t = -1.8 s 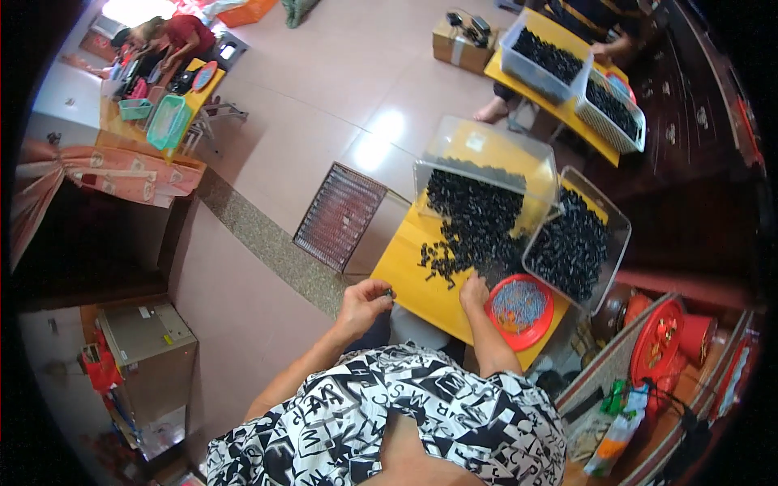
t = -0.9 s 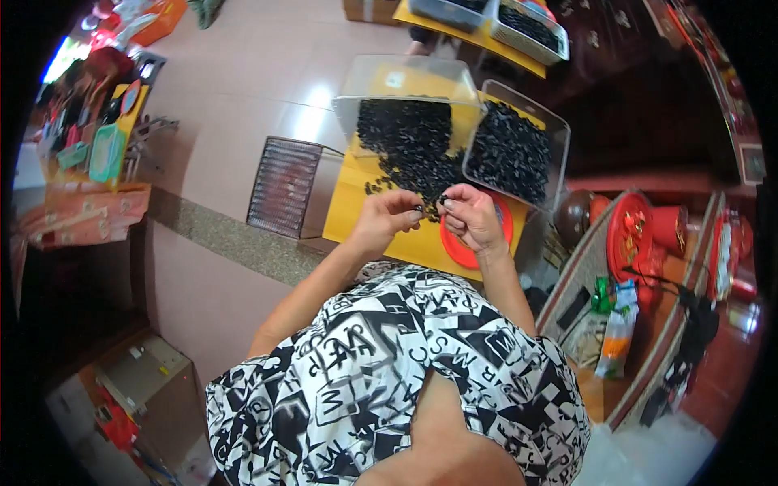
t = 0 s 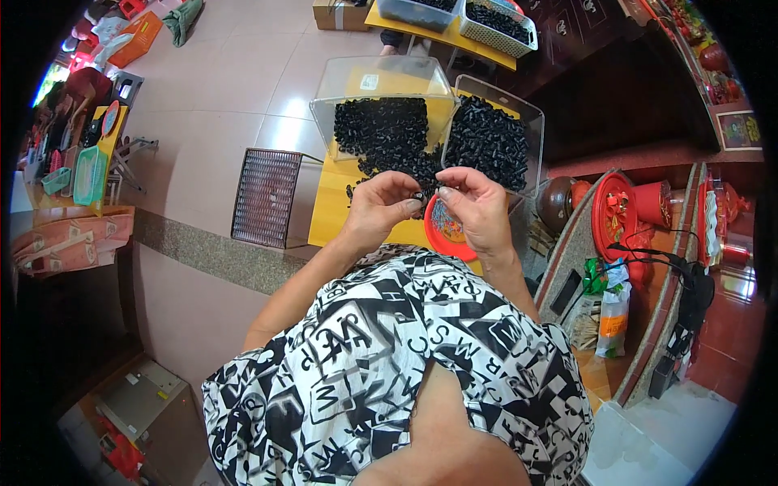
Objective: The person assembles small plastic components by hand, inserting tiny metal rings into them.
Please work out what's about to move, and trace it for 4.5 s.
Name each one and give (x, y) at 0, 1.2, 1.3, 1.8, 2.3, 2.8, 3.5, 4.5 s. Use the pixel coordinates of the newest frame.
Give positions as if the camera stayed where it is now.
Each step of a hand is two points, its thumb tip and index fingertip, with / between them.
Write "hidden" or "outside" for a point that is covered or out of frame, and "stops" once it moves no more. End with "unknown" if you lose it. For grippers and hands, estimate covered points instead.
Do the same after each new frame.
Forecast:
small black plastic socket: (419, 197) (416, 220) (416, 219) (407, 238) (410, 241) hidden hidden hidden
small black plastic insert: (438, 186) (421, 219) (420, 219) (412, 240) hidden hidden hidden hidden
left hand: (417, 204)/(419, 188) (411, 221)/(417, 213) (411, 222)/(416, 215) (404, 239)/(408, 236) (409, 243)/(409, 241) (389, 220)/(388, 215) (397, 202)/(401, 193) (423, 217)/(422, 212)
right hand: (444, 190)/(441, 181) (427, 219)/(428, 213) (425, 218)/(426, 215) (414, 241)/(416, 233) (413, 244)/(419, 241) (502, 160)/(500, 165) (431, 260)/(429, 260) (430, 212)/(431, 209)

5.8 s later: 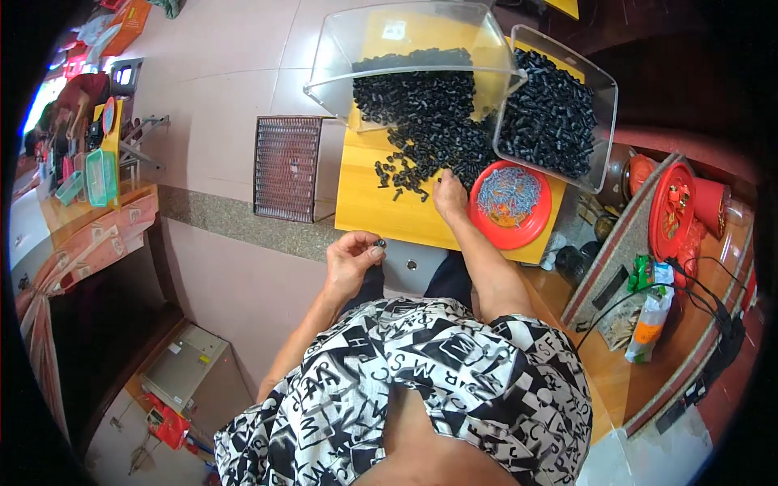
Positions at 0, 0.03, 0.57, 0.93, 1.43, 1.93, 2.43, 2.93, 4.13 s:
small black plastic socket: (381, 244) (378, 244) (387, 233) (371, 238) (348, 245) (371, 234) (426, 229) (434, 242) (453, 276)
small black plastic insert: hidden hidden hidden hidden hidden (431, 190) (457, 213) (478, 232) (462, 273)
left hand: (381, 249)/(378, 239) (379, 248)/(376, 238) (387, 236)/(382, 229) (372, 243)/(368, 236) (350, 249)/(345, 242) (373, 239)/(367, 233) (422, 237)/(431, 216) (429, 255)/(438, 220) (445, 277)/(457, 265)
right hand: (433, 181)/(440, 176) (434, 180)/(441, 176) (447, 185)/(449, 182) (436, 203)/(444, 191) (427, 190)/(432, 186) (440, 186)/(441, 184) (463, 205)/(461, 204) (486, 237)/(481, 224) (468, 277)/(471, 274)

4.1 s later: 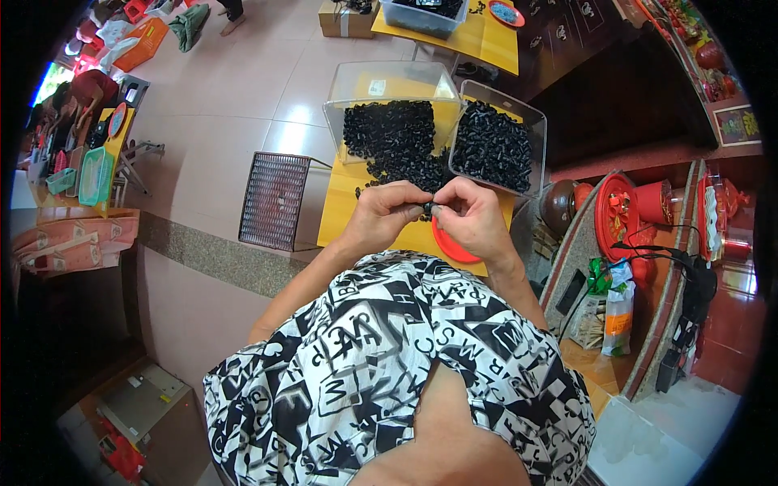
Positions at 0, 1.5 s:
small black plastic socket: (427, 209) (419, 234)
small black plastic insert: (433, 205) (425, 235)
left hand: (421, 210)/(429, 200) (416, 234)/(418, 223)
right hand: (437, 208)/(439, 206) (430, 237)/(431, 235)

